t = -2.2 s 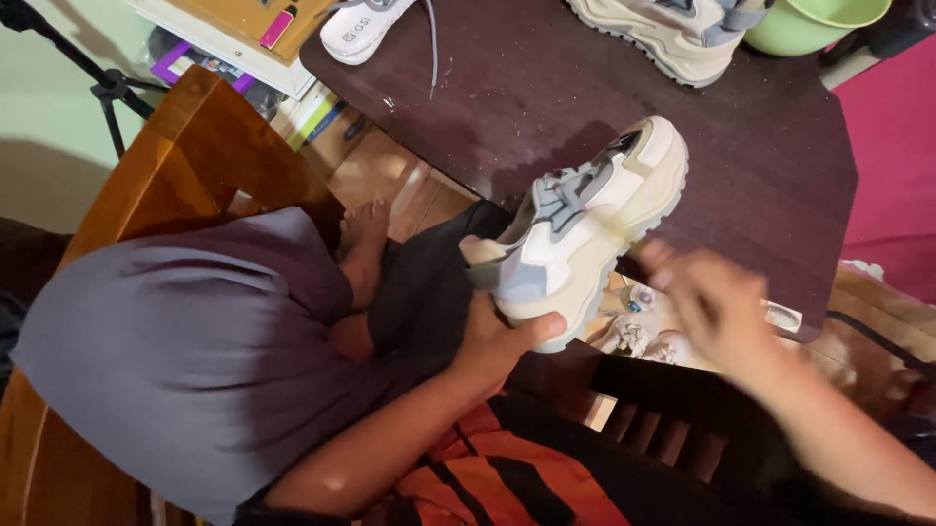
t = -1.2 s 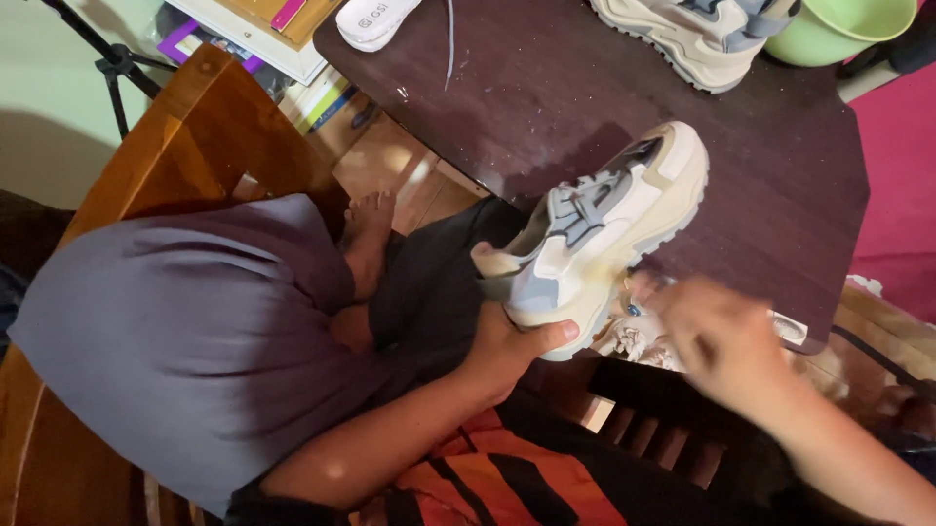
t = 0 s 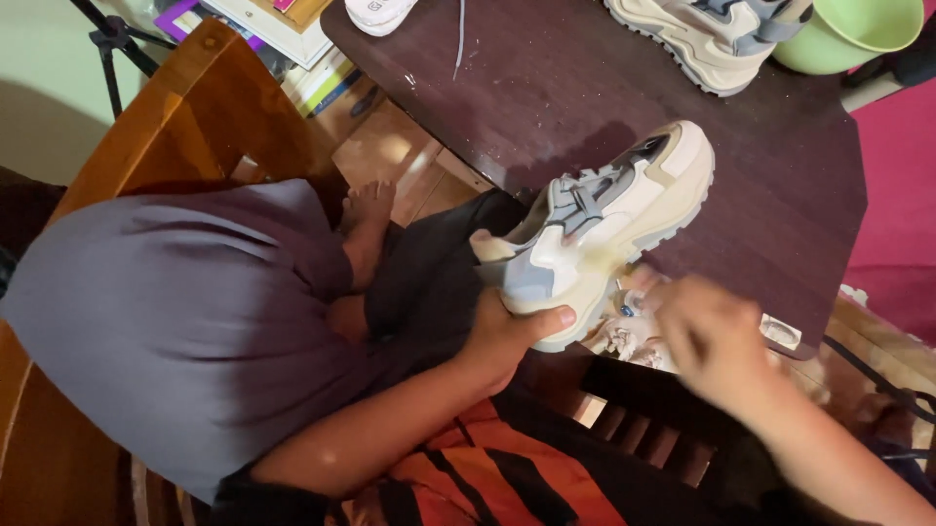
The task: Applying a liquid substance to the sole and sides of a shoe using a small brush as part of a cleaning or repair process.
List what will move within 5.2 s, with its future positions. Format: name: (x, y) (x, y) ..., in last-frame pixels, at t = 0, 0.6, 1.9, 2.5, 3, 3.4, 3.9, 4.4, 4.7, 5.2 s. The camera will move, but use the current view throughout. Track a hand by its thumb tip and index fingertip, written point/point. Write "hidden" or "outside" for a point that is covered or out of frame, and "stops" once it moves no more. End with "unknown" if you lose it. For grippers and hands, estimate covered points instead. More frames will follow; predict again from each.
cream and grey sneaker: (603, 231) (597, 230) (596, 240) (598, 237) (586, 228) (572, 222) (566, 229) (564, 222) (565, 230) (571, 228)
yellow toothbrush: (617, 269) (674, 213) (641, 261) (650, 260) (699, 213) (645, 251) (650, 246) (696, 232) (670, 244) (727, 213)
left hand: (568, 315)/(559, 273) (565, 314)/(555, 269) (564, 324)/(541, 280) (561, 316)/(517, 241) (540, 302)/(521, 256) (503, 281)/(498, 254) (497, 288)/(485, 232) (489, 287)/(484, 237) (495, 290)/(490, 241) (505, 289)/(493, 233)
right hand: (659, 305)/(647, 299) (692, 276)/(694, 268) (693, 295)/(681, 286) (695, 295)/(683, 279) (720, 257)/(714, 234) (705, 284)/(692, 276) (715, 283)/(705, 275) (737, 276)/(725, 257) (727, 283)/(712, 273) (753, 277)/(739, 249)

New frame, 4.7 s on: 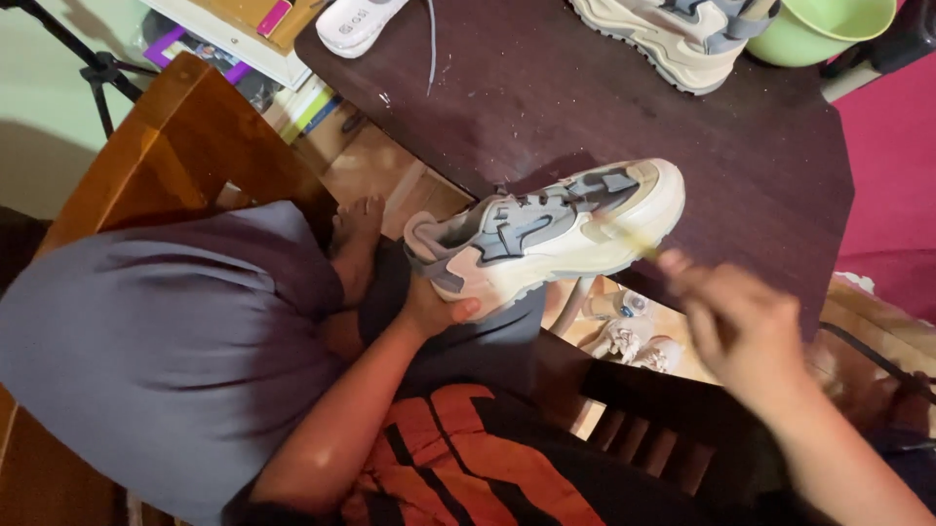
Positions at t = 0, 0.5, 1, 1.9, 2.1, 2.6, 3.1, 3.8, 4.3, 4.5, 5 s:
cream and grey sneaker: (544, 235) (547, 233) (562, 225) (561, 229) (558, 226) (548, 229) (553, 232) (556, 234) (553, 227) (561, 232) (551, 231)
yellow toothbrush: (643, 245) (698, 212) (661, 203) (642, 222) (601, 251) (626, 243) (627, 254) (593, 286) (581, 276) (639, 252) (656, 210)
left hand: (477, 299)/(470, 250) (484, 298)/(471, 242) (524, 306)/(508, 278) (533, 313)/(527, 281) (533, 314)/(524, 283) (512, 303)/(515, 280) (510, 303)/(511, 281) (513, 306)/(513, 296) (517, 306)/(514, 286) (523, 312)/(517, 294) (510, 303)/(509, 291)
right hand: (702, 282)/(686, 273) (727, 275)/(711, 247) (679, 250)/(675, 238) (663, 265)/(659, 261) (649, 287)/(642, 279) (664, 294)/(653, 294) (662, 307)/(650, 310) (659, 317)/(669, 331) (663, 303)/(649, 311) (677, 284)/(676, 293) (688, 271)/(690, 291)

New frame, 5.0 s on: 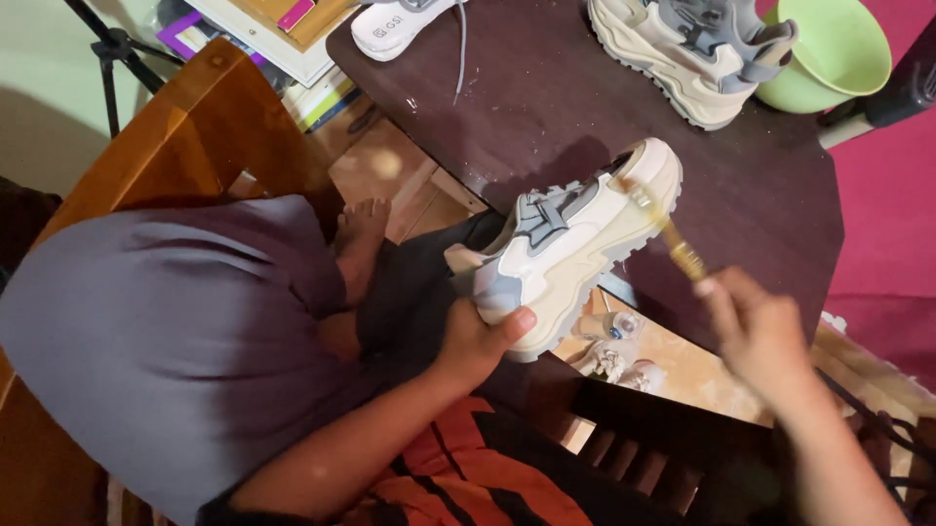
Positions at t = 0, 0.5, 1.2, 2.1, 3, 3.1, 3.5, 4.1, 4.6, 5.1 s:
yellow toothbrush: (670, 235) (635, 279) (596, 314) (648, 250) (661, 241) (606, 312) (620, 297) (578, 334) (581, 334) (588, 325)
left hand: (527, 315)/(522, 303) (541, 326)/(530, 293) (542, 331)/(531, 312) (535, 323)/(526, 308) (529, 317)/(524, 299) (532, 321)/(524, 304) (531, 320)/(521, 314) (540, 331)/(524, 314) stops
right hand: (698, 296)/(697, 317) (670, 330)/(663, 336) (655, 343)/(652, 352) (680, 317)/(669, 317) (689, 307)/(689, 328) (664, 340)/(648, 345) (653, 348)/(640, 351) (654, 361)/(639, 351) (654, 358)/(639, 354) (655, 351)/(643, 345)

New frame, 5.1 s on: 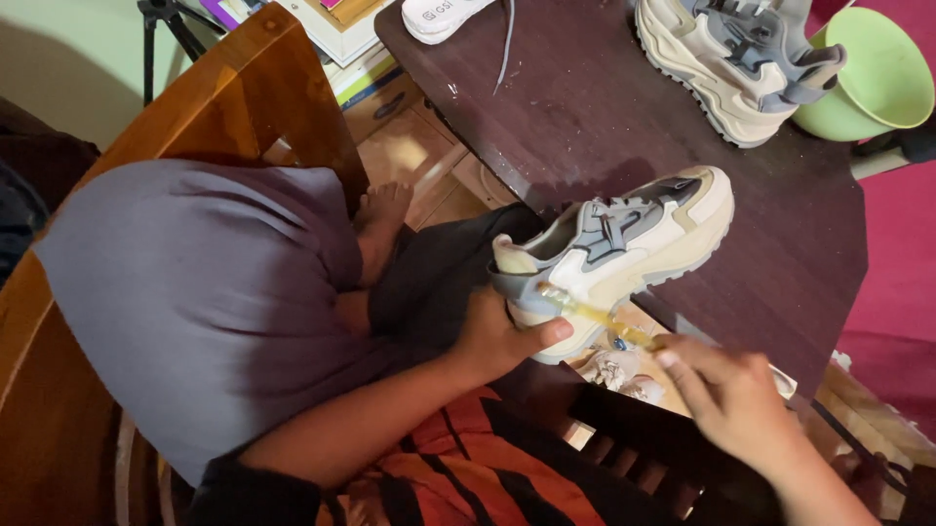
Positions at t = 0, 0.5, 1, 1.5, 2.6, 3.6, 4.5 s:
cream and grey sneaker: (611, 251) (612, 253) (614, 253) (609, 249) (620, 262) (609, 250) (623, 207)
yellow toothbrush: (608, 323) (620, 324) (655, 309) (656, 296) (715, 280) (672, 297) (633, 296)
left hand: (564, 324)/(552, 301) (564, 327)/(550, 307) (564, 324)/(547, 302) (555, 312)/(545, 292) (563, 329)/(543, 294) (549, 310)/(535, 296) (567, 292)/(539, 237)
right hand: (674, 353)/(661, 347) (674, 356)/(663, 346) (684, 347)/(671, 341) (692, 338)/(678, 337) (761, 335)/(761, 352) (727, 336)/(713, 340) (693, 338)/(688, 333)

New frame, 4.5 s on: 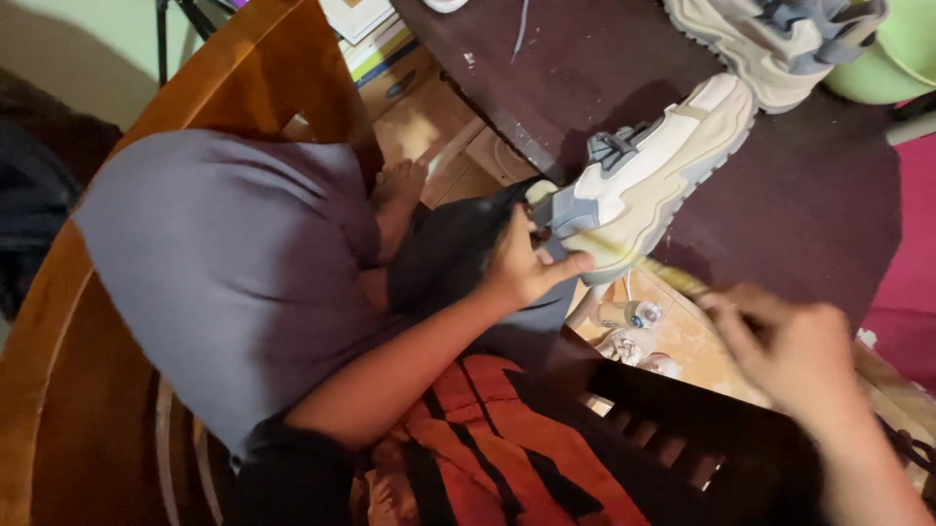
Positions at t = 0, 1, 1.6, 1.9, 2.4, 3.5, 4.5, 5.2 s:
cream and grey sneaker: (645, 175) (627, 141) (702, 149) (694, 183) (681, 203) (668, 221) (699, 332) (619, 320)
yellow toothbrush: (654, 267) (732, 133) (808, 85) (770, 140) (724, 208) (778, 175) (804, 280) (680, 292)
left hand: (587, 262)/(558, 208) (662, 63)/(613, 64) (736, 93)/(688, 94) (707, 142)/(665, 130) (713, 191)/(681, 159) (698, 196)/(712, 153) (772, 283)/(776, 257) (670, 265)/(662, 251)
right hand: (715, 308)/(711, 304) (802, 102)/(815, 153) outside/(911, 55) (804, 45)/(838, 80) (782, 98)/(813, 122) (876, 83)/(900, 140) (869, 237)/(868, 289) (720, 272)/(741, 310)

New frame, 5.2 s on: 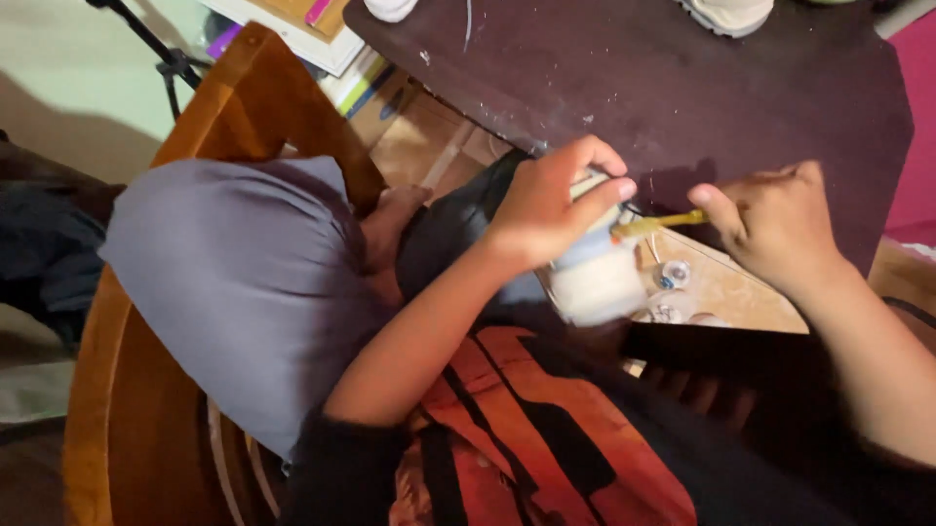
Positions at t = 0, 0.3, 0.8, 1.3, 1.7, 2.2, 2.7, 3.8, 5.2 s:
cream and grey sneaker: (589, 251) (552, 259) (537, 293) (557, 305) (562, 291) (527, 295) (514, 278) (524, 263) (559, 294)
yellow toothbrush: (665, 222) (612, 263) (647, 268) (637, 228) (578, 290) (580, 246) (573, 249) (586, 232) (632, 247)
left hand: (623, 186)/(617, 176) (599, 209)/(599, 205) (568, 227)/(568, 225) (565, 237)/(572, 234) (564, 231)/(573, 206) (539, 226)/(538, 194) (521, 210)/(526, 183) (524, 187)/(525, 163) (586, 356)/(521, 213)
right hand: (698, 192)/(731, 227) (637, 244)/(681, 233) (673, 229)/(704, 235) (661, 213)/(683, 232) (631, 250)/(649, 241) (603, 240)/(625, 266) (588, 250)/(604, 263) (605, 237)/(611, 257) (676, 270)/(679, 247)

